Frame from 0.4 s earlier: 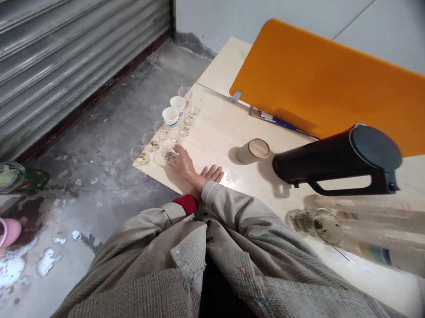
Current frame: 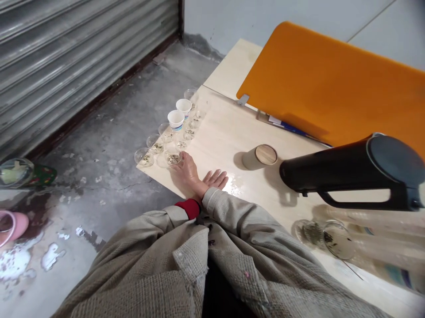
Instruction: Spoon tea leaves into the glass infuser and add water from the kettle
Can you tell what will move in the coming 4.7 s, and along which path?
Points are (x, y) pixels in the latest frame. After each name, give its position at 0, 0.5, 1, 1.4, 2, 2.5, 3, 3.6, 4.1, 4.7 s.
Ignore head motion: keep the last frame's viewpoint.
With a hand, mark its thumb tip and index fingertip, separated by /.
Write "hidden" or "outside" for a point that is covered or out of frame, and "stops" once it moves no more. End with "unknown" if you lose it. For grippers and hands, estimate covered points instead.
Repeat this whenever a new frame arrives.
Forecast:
stack of clear plastic cups: (365, 221) (365, 221) (365, 221) (365, 221) (365, 221) (365, 221) (365, 221) (365, 221) (365, 221) (395, 207)
left hand: (225, 192)/(227, 178) (224, 191)/(226, 178) (222, 183)/(229, 172) (227, 183)/(227, 169) stops
right hand: (173, 164)/(177, 153) (172, 162)/(175, 152) (206, 178)/(210, 168) (281, 239)/(278, 236) (410, 290)/(403, 286) (354, 237)/(362, 238) (356, 235)/(360, 235) outside (367, 198)/outside (381, 202)/outside

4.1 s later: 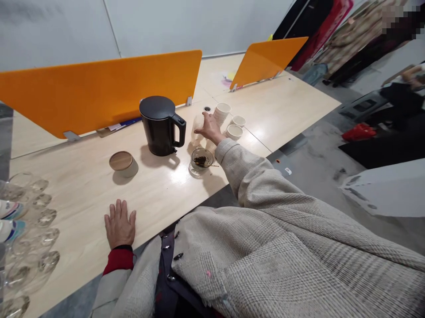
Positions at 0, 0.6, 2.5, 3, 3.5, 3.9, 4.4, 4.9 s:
stack of clear plastic cups: (198, 129) (198, 128) hidden hidden (207, 120) (221, 95) (270, 120) (247, 161)

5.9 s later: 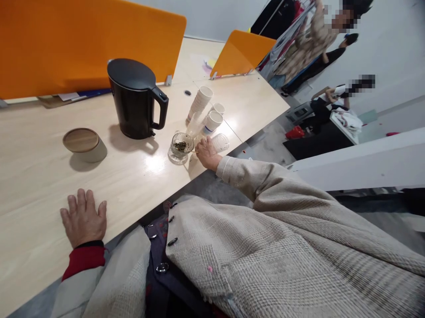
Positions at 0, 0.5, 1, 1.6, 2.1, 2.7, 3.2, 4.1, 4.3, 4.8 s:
single clear plastic cup: hidden hidden hidden hidden hidden (221, 140) (226, 133) (116, 192) (107, 195) (104, 198)
right hand: (197, 151)/(197, 151) (198, 153)/(198, 153) (197, 153)/(197, 154) (196, 156)/(195, 156) (207, 154)/(208, 154) (217, 143)/(216, 148) (222, 139)/(221, 143) (127, 189)/(131, 192) (120, 194)/(123, 197) (127, 191)/(116, 189)

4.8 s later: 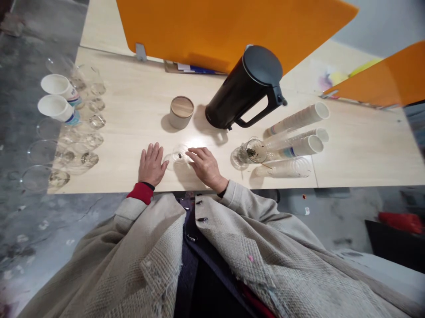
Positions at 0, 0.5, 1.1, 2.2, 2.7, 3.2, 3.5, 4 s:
round tea canister: (181, 114) (181, 114) (181, 114) (207, 132) (205, 175) (192, 171) (178, 174) (178, 174)
round wooden canister lid: (182, 106) (182, 106) (182, 106) (218, 129) (209, 172) (196, 169) (183, 170) (183, 170)
left hand: (167, 160)/(163, 148) (167, 161)/(163, 148) (166, 161)/(163, 148) (168, 163)/(163, 147) (185, 162)/(176, 138) (178, 159)/(170, 136) (176, 182)/(171, 156) (181, 180)/(176, 158)
right hand: (190, 160)/(183, 154) (204, 144)/(203, 137) (193, 124)/(195, 115) (203, 141)/(217, 110) (199, 182)/(206, 159) (186, 181)/(190, 157) (173, 183)/(177, 157) (170, 181)/(177, 156)

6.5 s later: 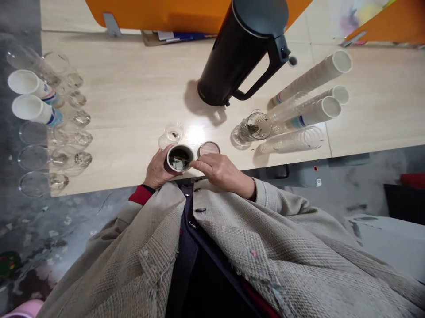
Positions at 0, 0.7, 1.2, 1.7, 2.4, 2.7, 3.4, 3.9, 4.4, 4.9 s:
round tea canister: (179, 160) (179, 160) (178, 159) (177, 159) (176, 157) (176, 158) (177, 158) (179, 159) (174, 160) (192, 144)
round wooden canister lid: (209, 150) (209, 150) (209, 150) (209, 150) (209, 150) (209, 150) (209, 150) (207, 150) (175, 158) (201, 141)
long gold spoon: (186, 162) (193, 154) (190, 129) (230, 120) (266, 130) (268, 128) (262, 138) stops
right hand: (197, 165)/(189, 167) (210, 149)/(206, 153) (210, 141)/(200, 141) (262, 127)/(252, 127) (277, 128)/(268, 132) (281, 130)/(274, 133) (222, 163)/(227, 150) (195, 162)/(201, 136) (166, 177)/(168, 145) (187, 156)/(196, 117)

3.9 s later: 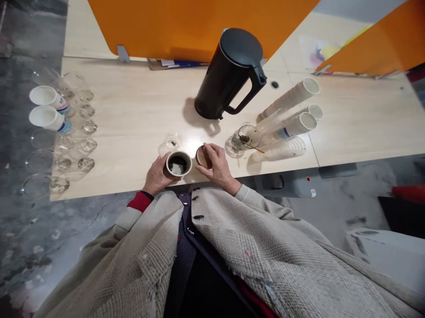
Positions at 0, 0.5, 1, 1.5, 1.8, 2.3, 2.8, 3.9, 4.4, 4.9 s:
round tea canister: (178, 165) (173, 166) (190, 149) (170, 110) stops
round wooden canister lid: (204, 156) (175, 163) (198, 147) (169, 106) (163, 105) (165, 103) stops
black electric kettle: (228, 74) (228, 74) (228, 74) (228, 74) (228, 74) (228, 74) (228, 74) hidden (212, 154) (205, 154)
left hand: (180, 176)/(171, 153) (180, 177)/(170, 153) (179, 178)/(176, 159) (177, 175)/(176, 160) (177, 175)/(176, 161) (176, 174)/(176, 160) (175, 172)/(176, 159) (192, 177)/(188, 152) (206, 182)/(206, 166) (203, 179)/(205, 159)
right hand: (193, 168)/(199, 143) (166, 181)/(168, 151) (185, 160)/(194, 126) (166, 118)/(165, 93) (161, 119)/(159, 95) (162, 118)/(163, 92) (253, 88)/(267, 82) unknown

